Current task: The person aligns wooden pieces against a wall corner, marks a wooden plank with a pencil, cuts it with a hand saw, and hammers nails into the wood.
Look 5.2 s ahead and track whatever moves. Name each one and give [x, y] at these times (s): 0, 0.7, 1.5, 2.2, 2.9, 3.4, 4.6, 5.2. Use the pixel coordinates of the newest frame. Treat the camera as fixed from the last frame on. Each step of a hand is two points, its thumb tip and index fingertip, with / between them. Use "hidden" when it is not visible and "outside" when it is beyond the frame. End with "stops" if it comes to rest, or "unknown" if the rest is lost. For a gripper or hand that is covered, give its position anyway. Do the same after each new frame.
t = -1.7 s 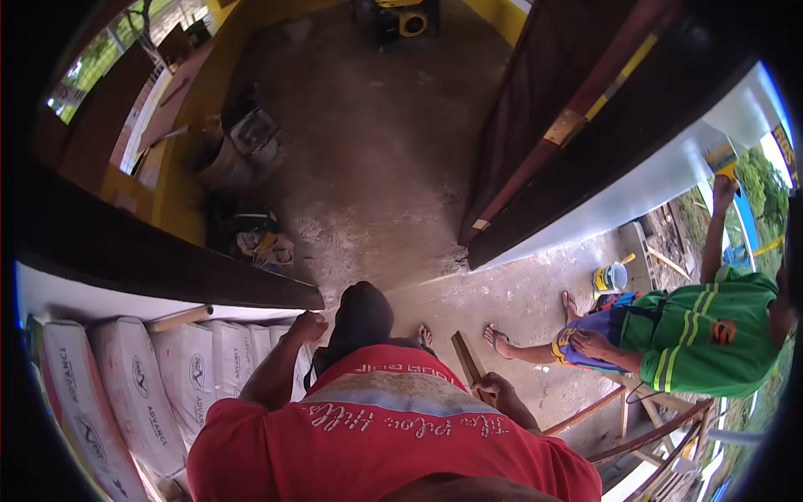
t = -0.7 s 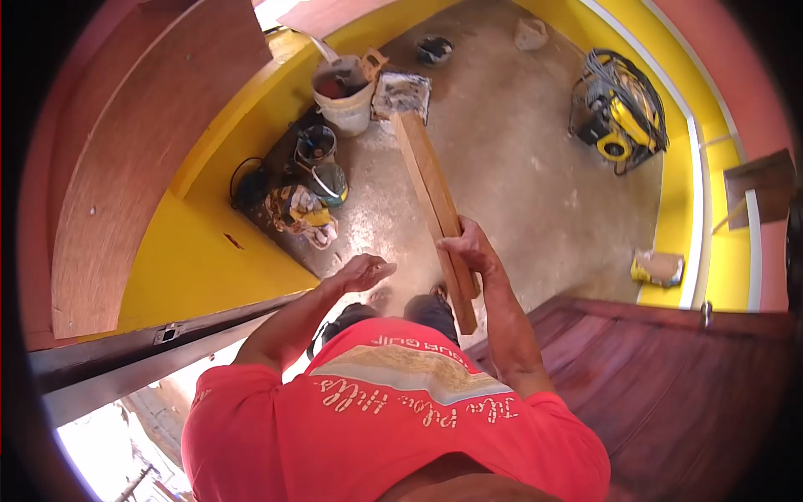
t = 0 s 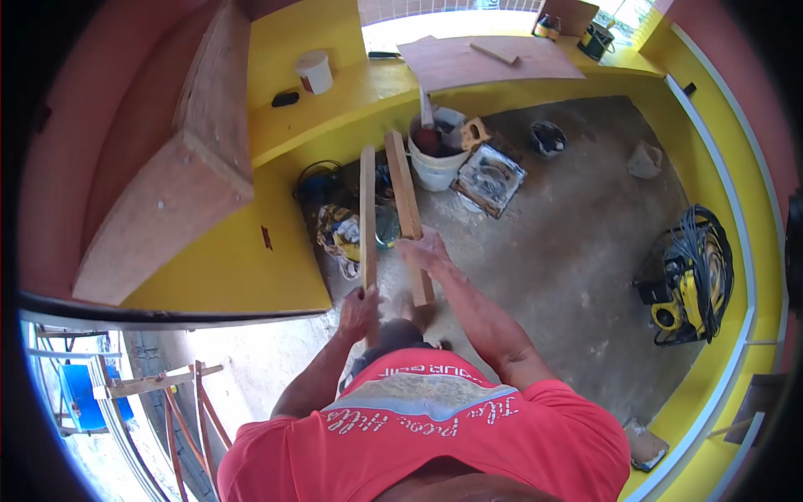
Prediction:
pale wooden batten: [369, 245] [341, 267] [380, 267] [418, 276] [328, 272] [270, 265] [255, 251] [254, 256]
rough brown wooden batten: [409, 220] [378, 100] [382, 95] stops
left hand: [376, 286]/[377, 296] [368, 310]/[361, 327] [428, 294]/[425, 317] [472, 296]/[474, 304] [368, 307]/[358, 317] [297, 334]/[290, 340] [272, 303]/[269, 308] [268, 300]/[265, 306]
right hand: [396, 244]/[401, 237] [378, 114]/[389, 108] [374, 129]/[368, 113] [445, 221]/[450, 213] [325, 266]/[327, 274] [268, 245]/[261, 248] [250, 222]/[250, 225] [247, 223]/[247, 227]

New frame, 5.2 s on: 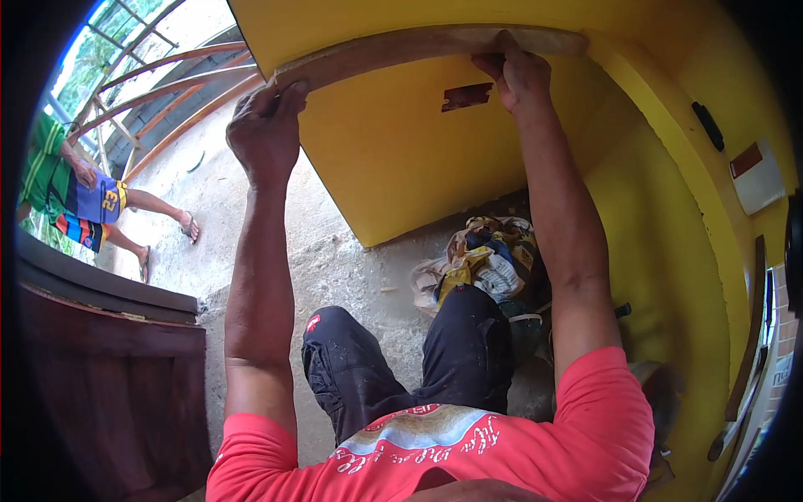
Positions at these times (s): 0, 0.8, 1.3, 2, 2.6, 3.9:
pale wooden batten: [420, 44] [457, 65] [443, 49] [447, 45] [422, 43] [451, 35]
left hand: [298, 86]/[288, 86] [278, 140]/[268, 123] [288, 118]/[277, 108] [296, 104]/[287, 91] [296, 93]/[284, 78] [289, 91]/[277, 81]
right hand: [501, 33]/[491, 44] [531, 55]/[525, 39] [504, 50]/[504, 48] [509, 46]/[513, 42] [504, 47]/[508, 47] [519, 30]/[524, 35]

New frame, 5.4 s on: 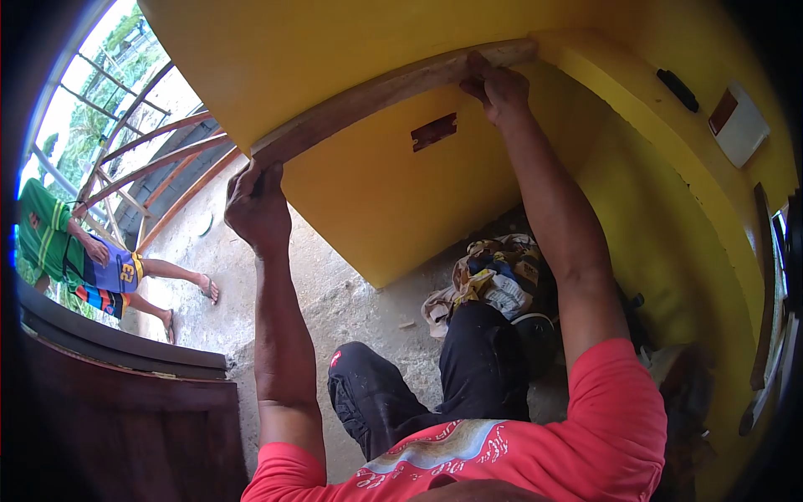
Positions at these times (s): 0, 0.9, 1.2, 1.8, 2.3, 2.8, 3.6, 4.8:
pale wooden batten: [386, 89] [397, 84] [403, 82] [390, 88] [387, 91] [379, 92] [377, 93] [401, 80]
left hand: [272, 167]/[264, 158] [272, 165]/[262, 158] [273, 165]/[262, 159] [381, 161]/[384, 169] [365, 133]/[375, 145] [320, 125]/[339, 131] [322, 124]/[342, 132] [345, 101]/[376, 104]

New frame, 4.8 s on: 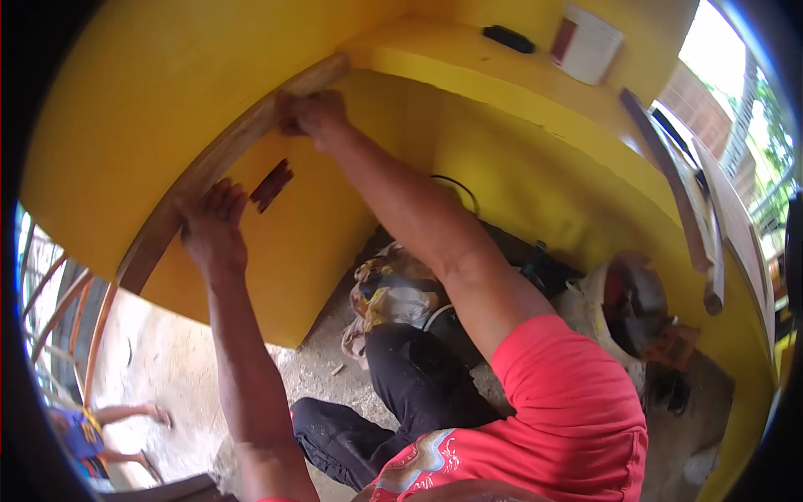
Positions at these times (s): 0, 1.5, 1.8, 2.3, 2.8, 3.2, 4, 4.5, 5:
pale wooden batten: [220, 153] [220, 156] [207, 165] [206, 169] [193, 199] [199, 179] [191, 189] [195, 184] [198, 177]
rough brown wooden batten: [671, 176] [641, 119] [508, 165] [386, 167] [423, 210] [398, 241] [253, 395] [255, 386] [261, 383]
right hand: [278, 98]/[283, 106] [630, 30]/[603, 33] [541, 52]/[481, 45] [411, 158]/[413, 116] [504, 126]/[474, 118] [448, 150]/[409, 149] [178, 345]/[183, 317] [149, 335]/[154, 286] [147, 330]/[154, 284]

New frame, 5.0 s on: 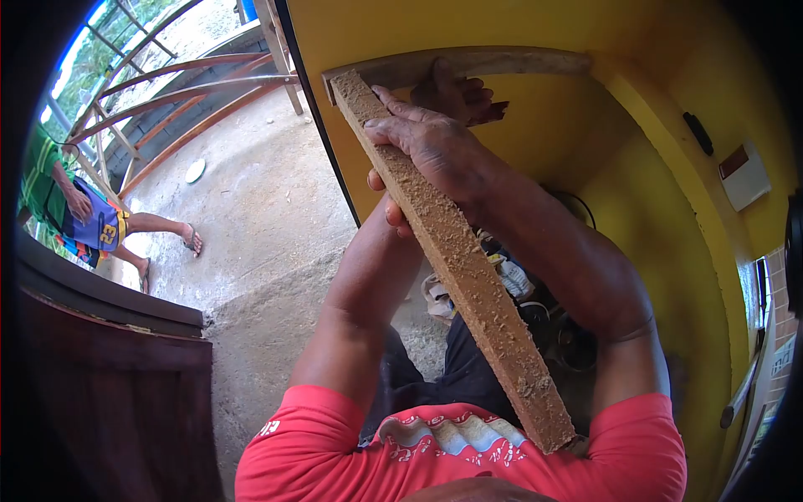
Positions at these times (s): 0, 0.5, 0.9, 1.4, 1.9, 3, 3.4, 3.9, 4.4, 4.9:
pale wooden batten: [458, 60] [456, 62] [457, 61] [446, 74] [452, 68] [456, 65] [458, 58] [460, 60] [464, 58] [347, 207]
rough brown wooden batten: [449, 254] [443, 262] [437, 260] [432, 253] [426, 257] [421, 262] [420, 259] [419, 260] [438, 264] [471, 229]
left hand: [437, 61]/[457, 78] [438, 62]/[458, 78] [438, 60]/[461, 80] [435, 73]/[468, 92] [436, 65]/[462, 85] [436, 60]/[453, 78] [437, 55]/[457, 72] [437, 55]/[455, 74] [441, 46]/[451, 73] [322, 199]/[351, 208]
right hand: [375, 129]/[381, 104] [366, 125]/[370, 101] [360, 129]/[375, 106] [360, 125]/[367, 106] [359, 120]/[364, 103] [356, 130]/[370, 106] [354, 134]/[366, 111] [358, 127]/[368, 101] [369, 138]/[373, 113] [461, 209]/[439, 148]

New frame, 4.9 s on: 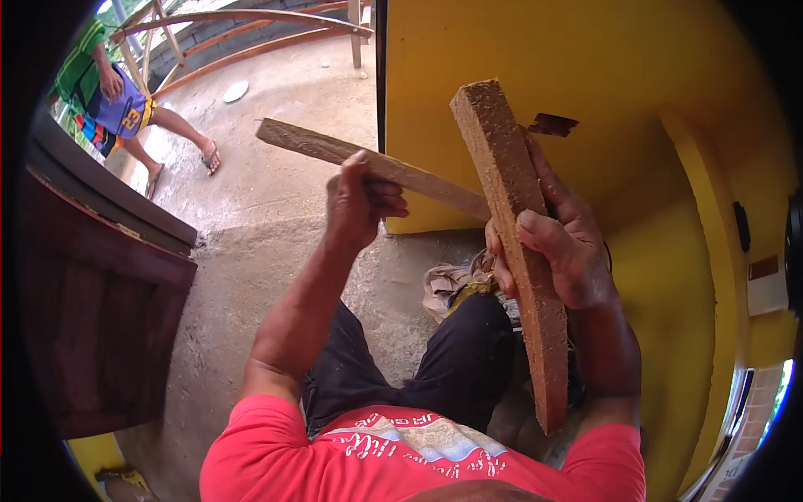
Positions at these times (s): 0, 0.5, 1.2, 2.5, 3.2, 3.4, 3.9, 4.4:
pale wooden batten: [383, 168] [255, 202] [141, 343] outside outside outside outside outside
rough brown wooden batten: [521, 238] [362, 159] [376, 266] [333, 51] [411, 1] outside [552, 6] [589, 28]
left hand: [359, 151]/[386, 171] [191, 207]/[218, 206] [108, 393]/[125, 383] outside outside outside outside outside
right hand: [521, 213]/[512, 138] [355, 161]/[351, 116] [338, 248]/[339, 220] [323, 43]/[350, 47] outside/[416, 7] outside/[433, 11] [554, 5]/[561, 17] [587, 25]/[593, 38]

